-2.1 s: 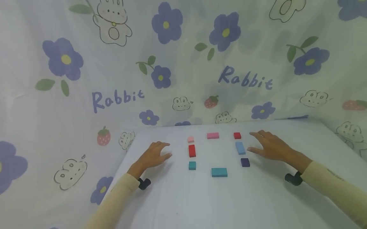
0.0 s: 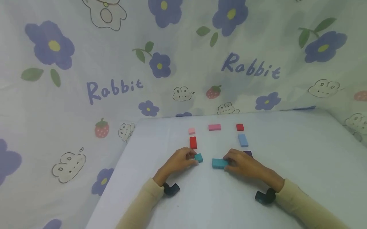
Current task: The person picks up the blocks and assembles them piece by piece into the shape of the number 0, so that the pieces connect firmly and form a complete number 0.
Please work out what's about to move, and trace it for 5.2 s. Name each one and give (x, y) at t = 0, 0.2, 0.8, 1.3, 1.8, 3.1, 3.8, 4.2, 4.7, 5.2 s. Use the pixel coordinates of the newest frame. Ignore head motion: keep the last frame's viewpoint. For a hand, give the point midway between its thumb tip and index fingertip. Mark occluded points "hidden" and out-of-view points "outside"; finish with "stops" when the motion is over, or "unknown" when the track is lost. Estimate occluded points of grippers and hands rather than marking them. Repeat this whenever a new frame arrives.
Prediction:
dark purple square block: (248, 154) (248, 154) (248, 154) (248, 154) (248, 154) (248, 154) (248, 154) (247, 155) (246, 154) (234, 154)
left hand: (191, 160) (193, 160) (198, 162) stops
right hand: (219, 167) (217, 167) (215, 169) (215, 169) (216, 169) (221, 164) (247, 155) (244, 157) (242, 156) (232, 157)

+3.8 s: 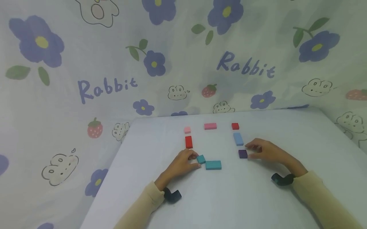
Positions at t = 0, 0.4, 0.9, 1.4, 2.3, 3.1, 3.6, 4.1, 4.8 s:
dark purple square block: (243, 154) (242, 154) (241, 153) (230, 154) (224, 157) stops
right hand: (242, 154) (239, 156) (238, 155) (227, 156) (220, 160) stops

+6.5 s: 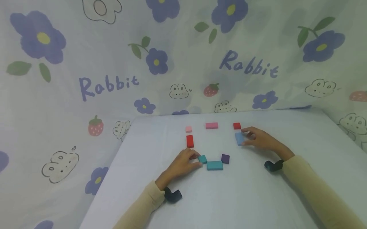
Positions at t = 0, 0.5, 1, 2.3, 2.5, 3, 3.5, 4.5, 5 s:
light blue rectangular block: (240, 139) (240, 139) (240, 139) (229, 141) (227, 142) (225, 144) stops
right hand: (236, 139) (236, 139) (237, 140) (226, 144) (224, 145) (222, 147) stops

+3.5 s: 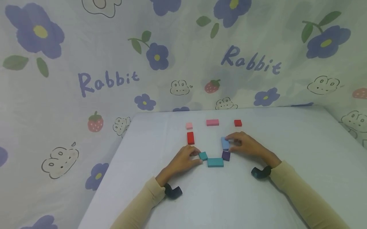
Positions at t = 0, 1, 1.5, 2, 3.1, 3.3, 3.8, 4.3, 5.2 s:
left hand: (195, 158) (195, 159) (195, 158) (195, 159) (195, 157) (191, 151) (180, 140) stops

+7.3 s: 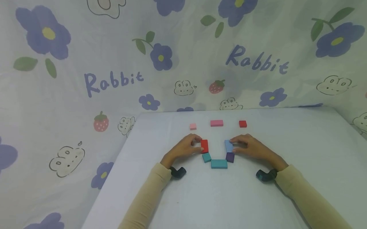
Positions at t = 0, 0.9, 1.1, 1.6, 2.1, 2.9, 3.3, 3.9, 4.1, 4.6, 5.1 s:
small light pink square block: (193, 127) (193, 127) (193, 127) (193, 127) (193, 127) (193, 127) (193, 127) (193, 127) (193, 128) (195, 129) (201, 132)
left hand: (196, 146) (196, 146) (196, 146) (196, 146) (193, 142) (182, 128) (184, 127) (185, 128) (185, 129) (187, 130) (193, 133)

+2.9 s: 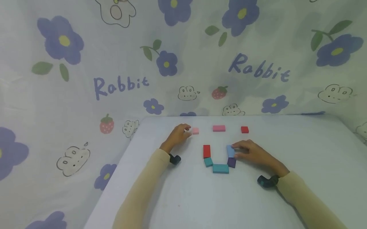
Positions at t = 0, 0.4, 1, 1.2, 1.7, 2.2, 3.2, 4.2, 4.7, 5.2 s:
small light pink square block: (196, 131) (196, 131) (196, 131) (196, 132) (198, 133) (204, 136) (208, 141) stops
left hand: (185, 131) (187, 131) (188, 132) (188, 132) (190, 134) (196, 137) (200, 142) (201, 141) (201, 142) (201, 145)

